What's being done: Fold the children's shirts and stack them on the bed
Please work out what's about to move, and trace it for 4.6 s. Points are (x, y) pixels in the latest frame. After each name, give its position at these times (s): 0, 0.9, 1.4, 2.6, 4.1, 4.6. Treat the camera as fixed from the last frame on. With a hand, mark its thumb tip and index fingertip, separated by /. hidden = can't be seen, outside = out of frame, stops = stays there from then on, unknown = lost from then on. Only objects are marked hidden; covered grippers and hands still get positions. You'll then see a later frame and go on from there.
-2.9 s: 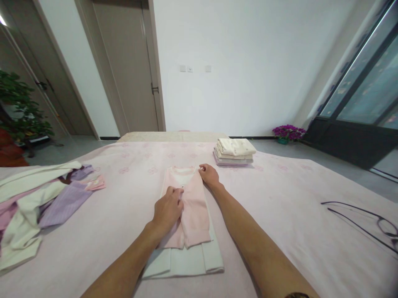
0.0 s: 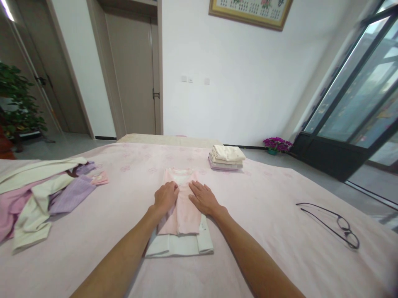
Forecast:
left hand: (177, 189)/(176, 189) (184, 206)/(184, 192) unknown
right hand: (190, 196)/(189, 184) (191, 195)/(192, 184) (188, 200)/(188, 186) (194, 213)/(192, 199) (199, 203)/(199, 193) (200, 202)/(199, 193)

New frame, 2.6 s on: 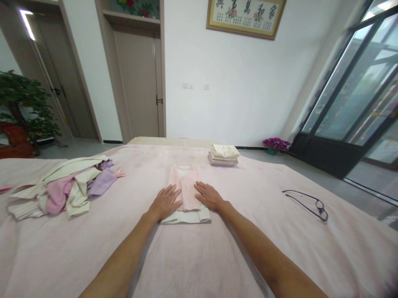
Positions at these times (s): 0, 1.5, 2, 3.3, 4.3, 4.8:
left hand: (181, 201)/(181, 191) (182, 201)/(181, 190) (181, 201)/(182, 191) (184, 177)/(183, 180) (183, 178)/(182, 181) (183, 178)/(179, 172)
right hand: (196, 196)/(195, 186) (200, 189)/(200, 182) (200, 189)/(200, 182) (199, 170)/(198, 167) (194, 172)/(195, 166) (194, 173)/(196, 167)

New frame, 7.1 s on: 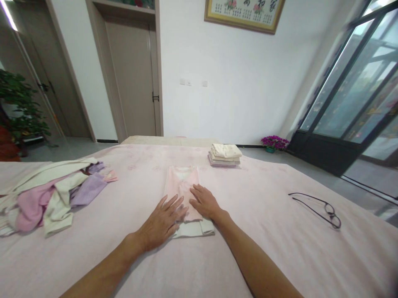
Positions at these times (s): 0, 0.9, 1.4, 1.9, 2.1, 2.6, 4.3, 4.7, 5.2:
white shirt with light pink sleeves: (187, 200) (184, 200) (184, 201) (184, 201) (184, 201) (184, 200) (184, 186) stops
left hand: (177, 223)/(188, 210) (162, 205)/(166, 204) (160, 215)/(166, 213) (162, 213)/(171, 212) (161, 214)/(170, 211) (166, 211)/(171, 209) (164, 184)/(163, 181) (165, 183)/(163, 180) (169, 184)/(166, 185)
right hand: (191, 201)/(191, 190) (195, 197)/(192, 193) (207, 201)/(199, 199) (200, 206)/(196, 199) (200, 204)/(194, 197) (199, 207)/(194, 200) (206, 185)/(205, 181) (204, 183)/(205, 178) (201, 183)/(202, 182)

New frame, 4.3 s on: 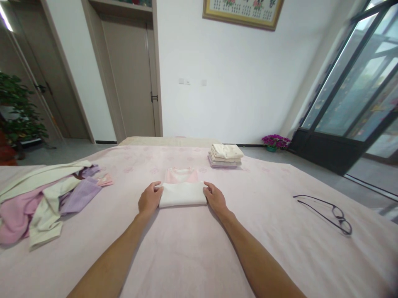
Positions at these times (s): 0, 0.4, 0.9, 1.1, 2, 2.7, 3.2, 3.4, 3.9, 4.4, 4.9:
left hand: (161, 188)/(160, 184) (162, 186)/(161, 183) (167, 187)/(164, 189) (167, 189)/(165, 188) (161, 200)/(169, 191) (163, 197)/(167, 190) (163, 189)/(165, 194) (166, 199)/(169, 193) (163, 193)/(165, 194) (164, 179)/(163, 185) (166, 179)/(162, 181)
right hand: (206, 189)/(205, 184) (204, 186)/(204, 181) (201, 186)/(202, 185) (201, 187)/(201, 183) (205, 192)/(200, 187) (201, 198)/(197, 186) (201, 196)/(194, 186) (202, 197)/(194, 187) (200, 189)/(197, 189) (197, 177)/(198, 181) (197, 179)/(200, 178)

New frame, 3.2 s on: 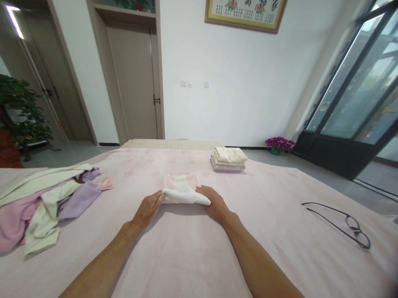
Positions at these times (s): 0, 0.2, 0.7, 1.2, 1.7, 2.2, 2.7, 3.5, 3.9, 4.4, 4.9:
left hand: (164, 195)/(166, 200) (167, 205)/(169, 198) (163, 199)/(166, 200) (164, 183)/(163, 189) (167, 183)/(163, 186) (168, 181)/(165, 177) (157, 197)/(161, 196) (171, 200)/(173, 191) (171, 206)/(173, 198) (169, 182)/(171, 181) (180, 194)/(181, 184)
right hand: (203, 203)/(196, 192) (204, 204)/(196, 193) (202, 195)/(199, 195) (199, 182)/(200, 186) (199, 184)/(202, 183) (199, 184)/(198, 181) (202, 194)/(196, 193) (199, 187)/(197, 182) (188, 192)/(184, 180) (190, 188)/(187, 189) (186, 193)/(185, 184)

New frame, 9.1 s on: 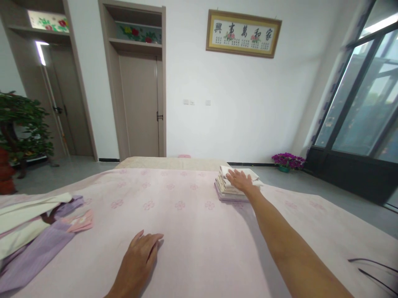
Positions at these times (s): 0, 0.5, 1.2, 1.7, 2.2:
pink shirt with cream sleeves: (16, 227) (16, 227) (16, 227) (11, 246) hidden
left hand: (158, 244)/(163, 239) (153, 246)/(162, 244) (56, 234)/(63, 219) outside unknown
right hand: (231, 173)/(232, 173) (208, 223)/(207, 214) (198, 256)/(198, 238) (198, 255)/(197, 238) (200, 253)/(199, 238)

